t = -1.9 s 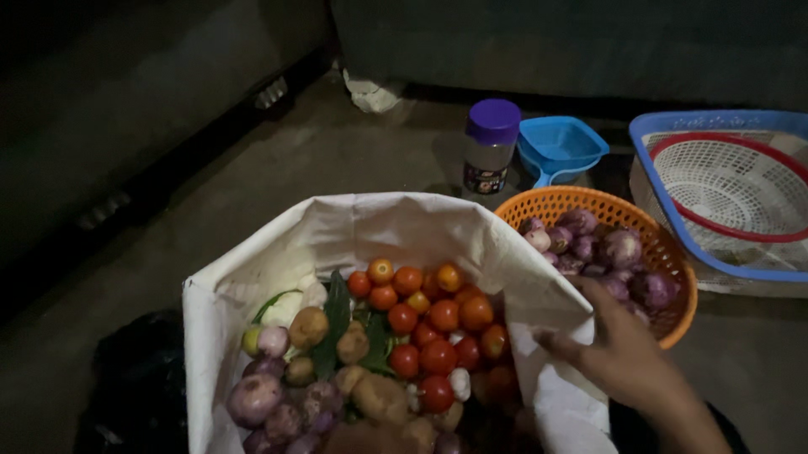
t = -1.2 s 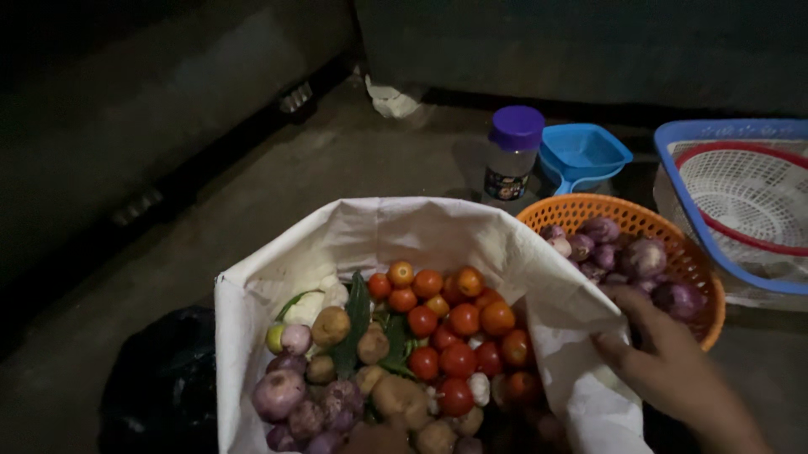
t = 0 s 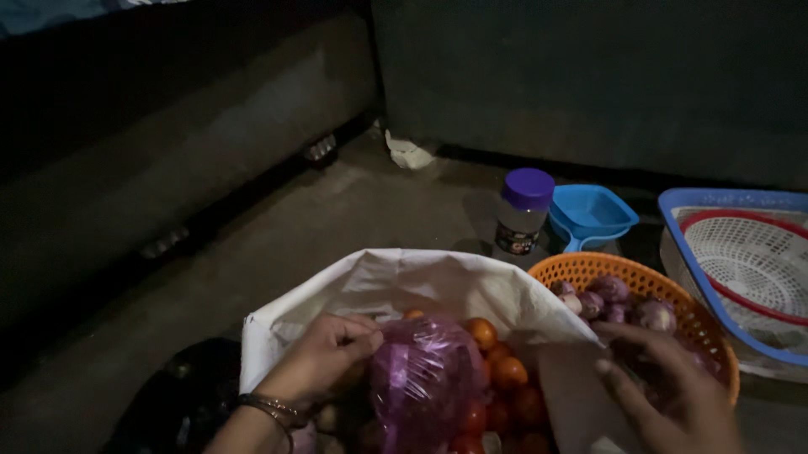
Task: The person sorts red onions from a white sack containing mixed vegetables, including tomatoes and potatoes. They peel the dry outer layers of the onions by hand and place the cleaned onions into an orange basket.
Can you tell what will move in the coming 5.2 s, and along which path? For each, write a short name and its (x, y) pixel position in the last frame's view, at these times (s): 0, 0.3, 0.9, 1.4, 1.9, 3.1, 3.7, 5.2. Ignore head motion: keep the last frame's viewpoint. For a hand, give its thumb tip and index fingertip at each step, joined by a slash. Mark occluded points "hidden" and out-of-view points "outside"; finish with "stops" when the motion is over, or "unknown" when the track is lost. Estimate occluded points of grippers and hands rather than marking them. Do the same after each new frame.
pink plastic bag of produce: (427, 382) (465, 370) (455, 351) (438, 369) (451, 378) (391, 352) (375, 330) (114, 448)
left hand: (382, 340)/(380, 354) (393, 329)/(413, 337) (427, 359)/(436, 330) (373, 328)/(428, 325) (432, 422)/(450, 335) (310, 417)/(326, 348) (293, 418)/(313, 308) outside
right hand: (603, 375)/(606, 331) (484, 415)/(500, 304) (490, 367)/(487, 332) (519, 413)/(513, 429) (490, 375)/(492, 321) (470, 376)/(459, 355) (393, 368)/(380, 281) (267, 295)/(270, 292)

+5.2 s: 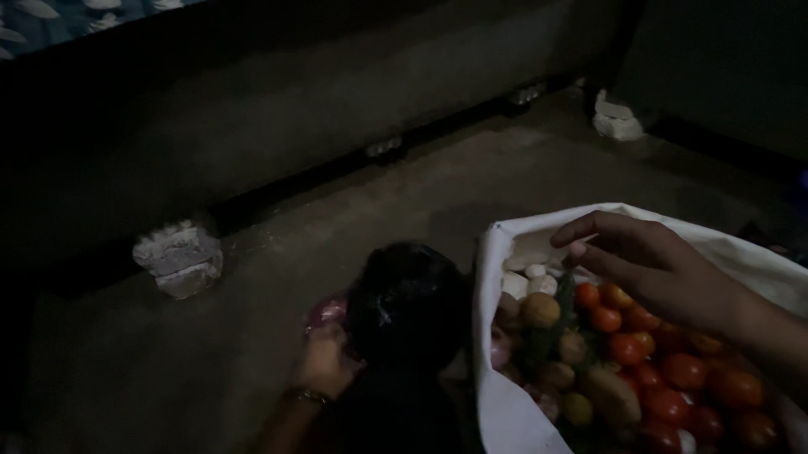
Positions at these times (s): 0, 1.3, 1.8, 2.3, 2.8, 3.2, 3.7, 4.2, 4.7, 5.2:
pink plastic bag of produce: (328, 317) (419, 334) (419, 334) (419, 334) (419, 334) (419, 334) hidden hidden hidden hidden
large pale red onion: (499, 347) (499, 347) (539, 362) (587, 379) (644, 400) (787, 357) (667, 347) (676, 358) outside outside
dark red onion: (582, 419) (582, 419) (609, 415) (636, 411) outside outside outside hidden hidden hidden
left hand: (344, 356)/(347, 346) (487, 445)/(495, 401) (507, 368)/(506, 351) (504, 383)/(501, 363) (618, 436)/(631, 394) (764, 333)/(764, 319) (617, 302)/(647, 318) (624, 311)/(649, 326) (715, 334)/(751, 331) (670, 369)/(676, 368)
right hand: (570, 243)/(551, 242) outside/(620, 450) (563, 452)/(559, 409) (657, 429)/(600, 394) outside outside outside outside (790, 441)/(789, 371) outside

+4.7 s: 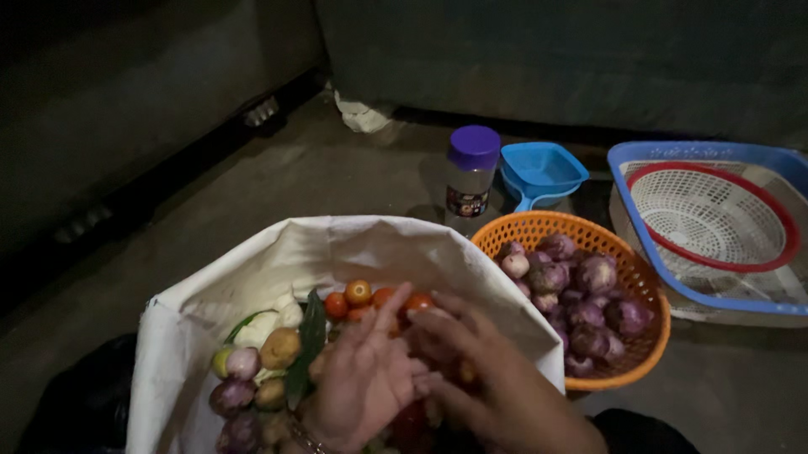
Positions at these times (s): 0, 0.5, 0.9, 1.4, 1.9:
large pale red onion: (487, 318) (631, 300) (594, 319) hidden hidden
left hand: (365, 311)/(413, 286) (388, 340)/(401, 332) (392, 346)/(405, 343) (372, 334)/(379, 327) (294, 368)/(292, 331)
right hand: (434, 380)/(422, 318) (696, 299)/(659, 266) (669, 300)/(620, 277) (665, 296)/(611, 283) (645, 304)/(601, 289)

